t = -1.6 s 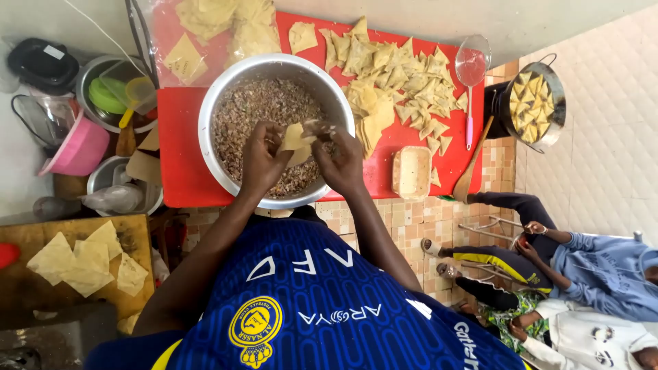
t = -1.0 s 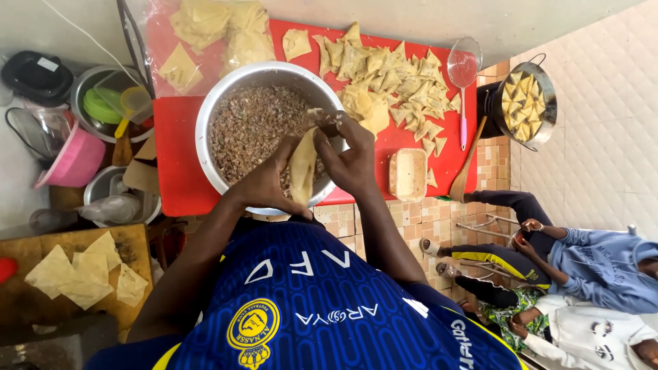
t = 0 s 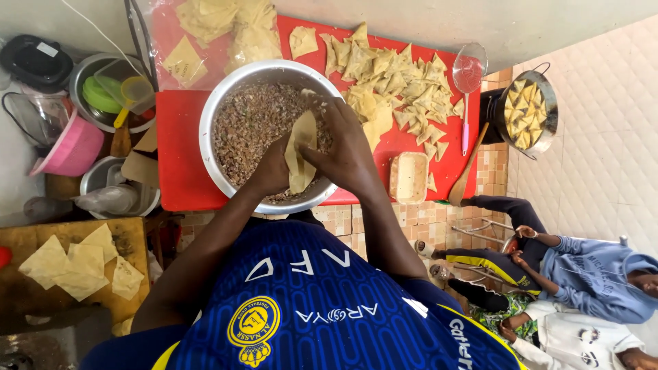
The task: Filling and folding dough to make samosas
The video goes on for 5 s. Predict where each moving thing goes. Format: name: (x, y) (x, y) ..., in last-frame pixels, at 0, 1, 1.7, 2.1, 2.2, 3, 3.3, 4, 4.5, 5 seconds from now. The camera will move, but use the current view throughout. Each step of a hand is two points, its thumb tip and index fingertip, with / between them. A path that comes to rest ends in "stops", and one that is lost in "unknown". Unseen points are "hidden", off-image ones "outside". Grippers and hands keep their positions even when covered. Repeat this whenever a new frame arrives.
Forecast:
pale samosa dough wrapper: (301, 151) (271, 134) (243, 139) (272, 136) (282, 134) (279, 145) (258, 145) (298, 161) (282, 138) (288, 145)
small metal spoon: hidden hidden (297, 170) (318, 138) (310, 139) (306, 147) (290, 161) hidden hidden hidden
left hand: (315, 165)/(312, 136) (287, 149)/(273, 119) (263, 159)/(245, 129) (291, 157)/(280, 126) (302, 156)/(292, 126) (292, 161)/(289, 132) (266, 164)/(254, 133) (302, 197)/(304, 167) (302, 164)/(298, 143) (304, 162)/(305, 154)
right hand: (299, 145)/(308, 96) (296, 166)/(305, 164) (310, 168)/(311, 165) (332, 144)/(333, 143) (329, 149)/(327, 145) (322, 152)/(328, 153) (298, 162)/(301, 148) (296, 140)/(306, 133) (307, 166)/(300, 151) (298, 147)/(313, 134)

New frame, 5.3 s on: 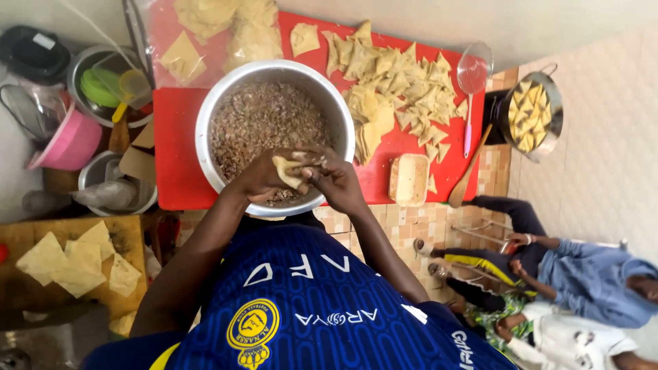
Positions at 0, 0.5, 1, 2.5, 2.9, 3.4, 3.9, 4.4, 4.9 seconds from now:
pale samosa dough wrapper: (290, 171) (340, 158) (360, 148) (334, 147) (335, 142) (356, 138) (441, 147) hidden hidden
left hand: (307, 186)/(312, 165) (341, 157)/(341, 150) (359, 152)/(356, 139) (340, 163)/(338, 136) (336, 156)/(334, 130) (354, 134)/(347, 118) (393, 153)/(385, 126) (345, 151)/(340, 144) (320, 150)/(319, 145)
right hand: (301, 168)/(301, 174) (350, 167)/(364, 154) (392, 203)/(399, 196) (349, 152)/(351, 143) (335, 157)/(344, 135) (356, 154)/(381, 129) (441, 148)/(448, 148) (358, 149)/(365, 142) (366, 143)/(372, 139)

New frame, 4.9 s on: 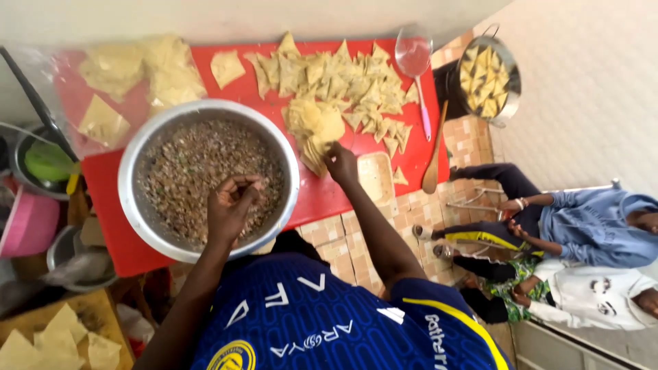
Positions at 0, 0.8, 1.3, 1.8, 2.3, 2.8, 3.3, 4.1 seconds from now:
pale samosa dough wrapper: (318, 151) (266, 150) (258, 175) (259, 179) (237, 191) (174, 185) (165, 181) (169, 190)
left hand: (259, 186)/(258, 180) (261, 160)/(257, 134) (267, 197)/(262, 164) (252, 190)/(238, 161) (242, 204)/(234, 169) (202, 224)/(170, 174) (205, 213)/(173, 169) (202, 217)/(171, 185)
right hand: (322, 156)/(327, 150) (289, 164)/(295, 149) (269, 167)/(274, 153) (265, 178)/(275, 160) (250, 176)/(257, 169) (252, 210)/(254, 210) (246, 214)/(246, 208) (253, 198)/(258, 196)

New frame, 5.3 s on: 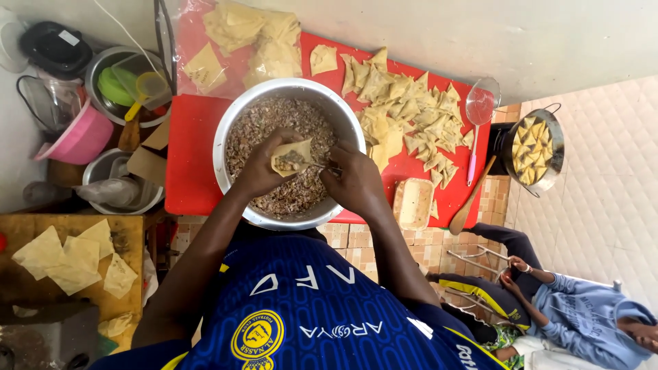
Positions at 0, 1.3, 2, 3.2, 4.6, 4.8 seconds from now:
pale samosa dough wrapper: (292, 157) (292, 155) (304, 163) (375, 166) (360, 166) (379, 170)
small metal spoon: (314, 164) hidden (317, 187) stops
left hand: (302, 170)/(303, 136) (309, 184)/(302, 162) (314, 183)/(316, 169) (372, 170)/(371, 158) (355, 163)/(350, 134) (358, 165)/(350, 132)
right hand: (326, 174)/(334, 171) (316, 185)/(315, 184) (304, 174)/(312, 169) (391, 222)/(399, 213) (344, 177)/(368, 152) (373, 175)/(389, 165)

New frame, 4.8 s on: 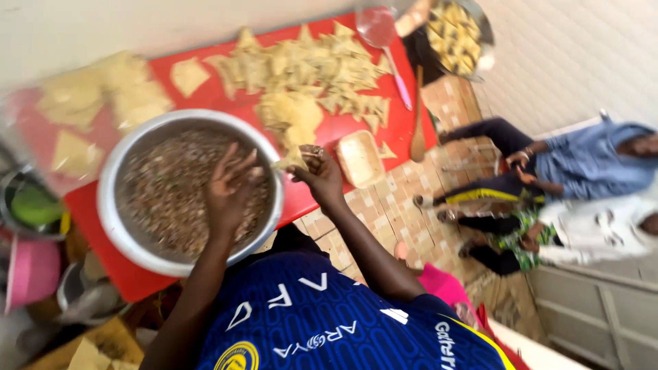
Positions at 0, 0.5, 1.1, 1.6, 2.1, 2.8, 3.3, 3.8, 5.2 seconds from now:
pale samosa dough wrapper: (292, 160) (397, 122) stops
pale samosa dough wrapper: hidden hidden (297, 144) (261, 123) (235, 177) (224, 184) (207, 197) (177, 207) (182, 199)
small metal spoon: (217, 226) (217, 226) (217, 226) (217, 226) (217, 226) (217, 226) (217, 226) (233, 207) (210, 191)
left hand: (258, 173)/(235, 145) (267, 172)/(249, 148) (248, 182)/(245, 170) (263, 175)/(251, 145) (229, 197)/(205, 163) (206, 197)/(203, 182) (206, 202)/(180, 186) (196, 239)/(158, 195) (210, 216)/(168, 177)
right hand: (291, 168)/(302, 148) (394, 127)/(403, 117) (300, 153)/(303, 149) (282, 150)/(294, 122) (246, 167)/(253, 148) (226, 180)/(226, 161) (206, 192)/(205, 178) (223, 186)/(233, 190) (227, 192)/(222, 193)

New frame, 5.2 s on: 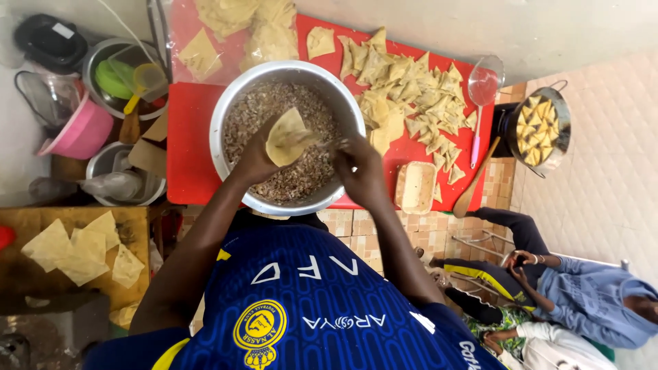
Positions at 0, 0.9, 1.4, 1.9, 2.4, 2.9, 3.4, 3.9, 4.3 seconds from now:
pale samosa dough wrapper: (288, 138) (263, 144) (294, 139) (305, 149) (330, 157) (337, 155) (352, 146) (334, 156) (367, 163)
small metal spoon: (321, 143) (299, 171) (307, 173) hidden hidden hidden hidden hidden hidden
left hand: (302, 164)/(286, 114) (280, 173)/(265, 121) (314, 168)/(302, 150) (309, 172)/(310, 160) (334, 177)/(338, 159) (338, 155)/(338, 149) (357, 152)/(357, 136) (330, 161)/(332, 138) (356, 172)/(362, 144)
right hand: (336, 152)/(330, 150) (307, 173)/(315, 159) (327, 165)/(327, 166) (315, 179)/(316, 145) (345, 168)/(350, 154) (396, 180)/(397, 177) (394, 208)/(403, 199) (419, 180)/(432, 191) (365, 188)/(386, 157)

